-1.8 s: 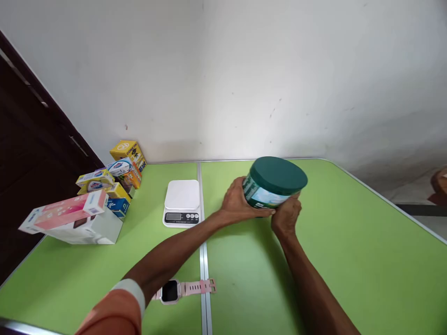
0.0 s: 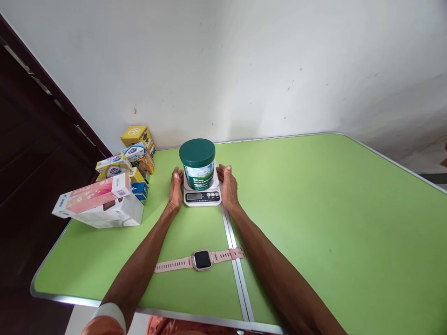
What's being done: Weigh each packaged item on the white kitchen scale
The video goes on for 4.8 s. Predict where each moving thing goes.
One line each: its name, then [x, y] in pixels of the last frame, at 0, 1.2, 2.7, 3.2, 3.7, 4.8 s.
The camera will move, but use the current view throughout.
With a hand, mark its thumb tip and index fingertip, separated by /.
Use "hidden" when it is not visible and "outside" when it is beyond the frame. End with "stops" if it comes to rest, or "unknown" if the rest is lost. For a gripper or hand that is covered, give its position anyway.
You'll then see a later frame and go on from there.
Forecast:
green tub with dark green lid: [198, 164] [198, 164] [163, 150] [158, 144] stops
long pink and white box: [92, 196] [92, 196] [92, 196] [92, 196] [92, 196] [145, 168]
left hand: [173, 172]/[178, 165] [188, 177]/[183, 166] [176, 156]/[156, 154] unknown
right hand: [230, 165]/[215, 165] [226, 166]/[212, 169] [169, 142]/[170, 154] [160, 147]/[166, 155] [152, 153]/[156, 155] [173, 171]/[174, 148]

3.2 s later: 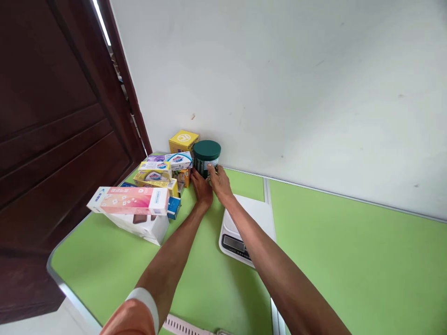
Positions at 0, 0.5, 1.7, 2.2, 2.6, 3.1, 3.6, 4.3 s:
long pink and white box: [130, 200] [130, 200] [200, 203] [255, 212] [251, 214] [251, 214] [251, 214] [256, 218]
right hand: [209, 162]/[210, 171] [205, 174]/[203, 173] [241, 228]/[245, 187] [279, 230]/[284, 206] unknown

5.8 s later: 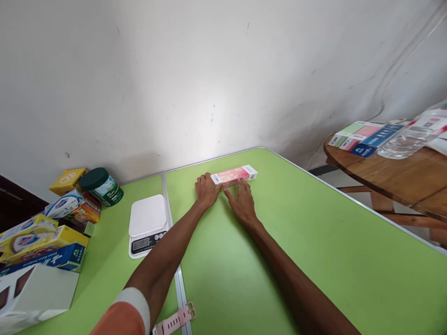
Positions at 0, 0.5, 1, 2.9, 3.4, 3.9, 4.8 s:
long pink and white box: [234, 176] [236, 159] stops
large white box with brown squares: [35, 296] [35, 296] [35, 296] [134, 203] [141, 202] stops
left hand: [221, 182]/[213, 179] [218, 170]/[217, 164] [212, 223]/[207, 202] unknown
right hand: [223, 189]/[234, 177] [221, 172]/[227, 164] [214, 188]/[218, 176] [140, 206]/[148, 181] [163, 203]/[162, 187] [171, 203]/[166, 198] unknown

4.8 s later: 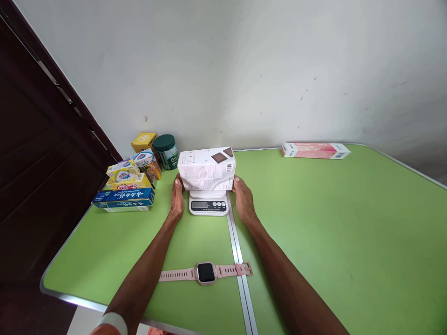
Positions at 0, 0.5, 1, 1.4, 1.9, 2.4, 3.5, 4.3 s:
large white box with brown squares: [207, 169] [207, 169] [207, 169] [207, 169] [207, 169] [205, 169] [337, 174] [331, 152]
left hand: [176, 179]/[183, 170] [176, 179]/[183, 170] [176, 179]/[184, 171] [176, 179]/[185, 171] [176, 178]/[185, 172] [199, 181]/[189, 167] [320, 187]/[301, 166] [321, 195]/[301, 175]

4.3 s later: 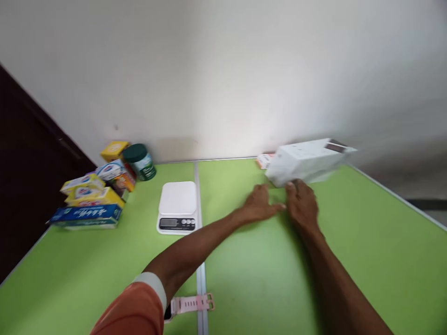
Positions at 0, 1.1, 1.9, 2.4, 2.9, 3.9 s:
blue toothpaste box: [86, 215] [99, 214] [96, 216] [175, 195] stops
left hand: [285, 209]/[270, 187] [56, 207]/[66, 208] [36, 219]/[52, 208] [143, 190]/[147, 186] [140, 194]/[145, 189] [140, 195]/[145, 190]

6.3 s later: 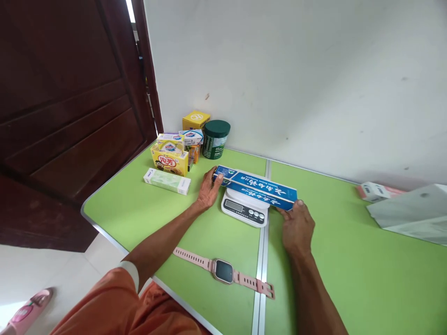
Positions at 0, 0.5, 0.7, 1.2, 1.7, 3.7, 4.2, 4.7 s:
blue toothpaste box: [255, 188] [254, 187] [255, 187] [254, 187] [254, 184] [436, 244] stops
left hand: [221, 173]/[219, 168] [222, 173]/[219, 167] [226, 176]/[219, 167] [230, 180]/[216, 165] [231, 177]/[220, 164] [371, 245]/[354, 219] [271, 230]/[268, 211] [154, 170]/[152, 167]

